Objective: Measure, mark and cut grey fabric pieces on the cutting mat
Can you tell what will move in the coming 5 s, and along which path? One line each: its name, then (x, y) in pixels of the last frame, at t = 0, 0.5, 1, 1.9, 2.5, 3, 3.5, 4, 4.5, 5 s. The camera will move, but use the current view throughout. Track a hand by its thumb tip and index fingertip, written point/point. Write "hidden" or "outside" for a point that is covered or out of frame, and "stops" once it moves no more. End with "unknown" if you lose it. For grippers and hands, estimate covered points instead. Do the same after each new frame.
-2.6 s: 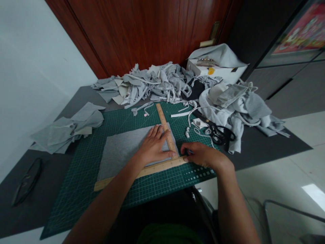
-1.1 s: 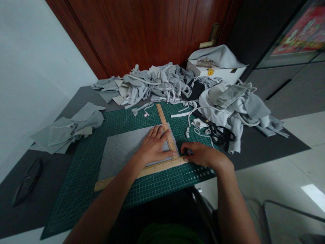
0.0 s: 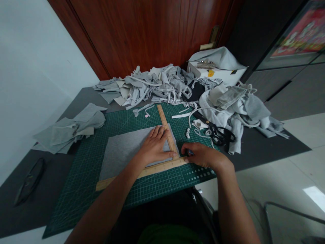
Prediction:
small pale blue tailor's chalk: hidden hidden (174, 117) (169, 123) (169, 123) (169, 124) (169, 124) (169, 124) (171, 128) (171, 128)
right hand: (187, 160)/(183, 156) (187, 154)/(180, 152) (172, 120)/(172, 119) (170, 123)/(167, 124) (170, 123)/(167, 122) (170, 124)/(167, 124) (170, 125)/(167, 125) (170, 124)/(167, 124) (172, 130)/(169, 130) (173, 129)/(169, 129)

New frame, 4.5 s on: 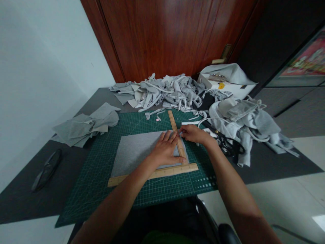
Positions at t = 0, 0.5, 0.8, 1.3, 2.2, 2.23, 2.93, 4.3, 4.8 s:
small pale blue tailor's chalk: (181, 134) (181, 133) (179, 129) (179, 129) (181, 135) (181, 135) (187, 149) (188, 156) (187, 155)
right hand: (182, 135)/(178, 135) (182, 134)/(179, 134) (180, 129)/(177, 127) (180, 129)/(176, 128) (183, 136)/(179, 137) (183, 137)/(179, 137) (186, 151)/(186, 152) (185, 162)/(186, 155) (189, 159)/(186, 158)

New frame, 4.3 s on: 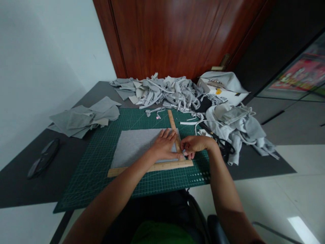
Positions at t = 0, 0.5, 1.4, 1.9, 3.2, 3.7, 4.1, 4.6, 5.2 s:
small pale blue tailor's chalk: (185, 152) (184, 152) (185, 155) (180, 126) (177, 128) (178, 131) (180, 140) (185, 155) (191, 147)
right hand: (182, 158)/(183, 152) (185, 155)/(183, 154) (186, 158)/(185, 157) (179, 125)/(178, 125) (178, 127)/(173, 128) (179, 131)/(174, 132) (182, 140)/(177, 140) (188, 155)/(181, 157) (192, 148)/(188, 144)

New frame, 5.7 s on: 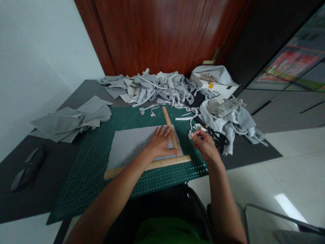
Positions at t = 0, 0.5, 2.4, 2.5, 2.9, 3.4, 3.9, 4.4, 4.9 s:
light wooden ruler: (149, 166) (147, 166) (189, 117) (188, 119) stops
orange-brown wooden ruler: (172, 130) (172, 130) (172, 130) (172, 130) (172, 130) (170, 133) (170, 133) (170, 134) (172, 139)
left hand: (180, 151)/(173, 130) (179, 149)/(173, 130) (176, 149)/(175, 134) (177, 150)/(175, 135) (177, 149)/(174, 129) (167, 138)/(164, 126) (172, 155)/(171, 133) (174, 159)/(172, 135) (176, 153)/(172, 130)
right hand: (189, 135)/(194, 138) (186, 163)/(186, 159) (203, 130)/(202, 135) (203, 130)/(201, 135) (186, 141)/(189, 141) (176, 157)/(180, 151) (181, 166)/(180, 148) (181, 143)/(175, 141) (181, 143)/(175, 141)

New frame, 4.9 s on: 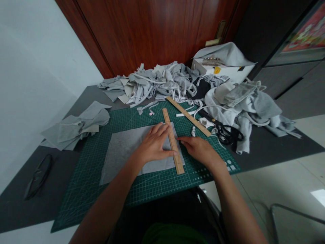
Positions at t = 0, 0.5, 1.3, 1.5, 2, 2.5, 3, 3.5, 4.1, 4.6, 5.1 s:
small pale blue tailor's chalk: hidden hidden hidden (194, 132) (195, 134) (192, 142) (190, 141) (189, 141) (188, 141) (184, 143) (181, 145)
right hand: (183, 143)/(176, 140) (183, 143)/(177, 140) (188, 137)/(183, 133) (191, 134)/(188, 128) (195, 135)/(191, 131) (190, 141)/(186, 137) (190, 141)/(185, 140) (189, 141)/(186, 141) (189, 140)/(184, 140) (183, 143)/(181, 144) (182, 145)/(180, 146)

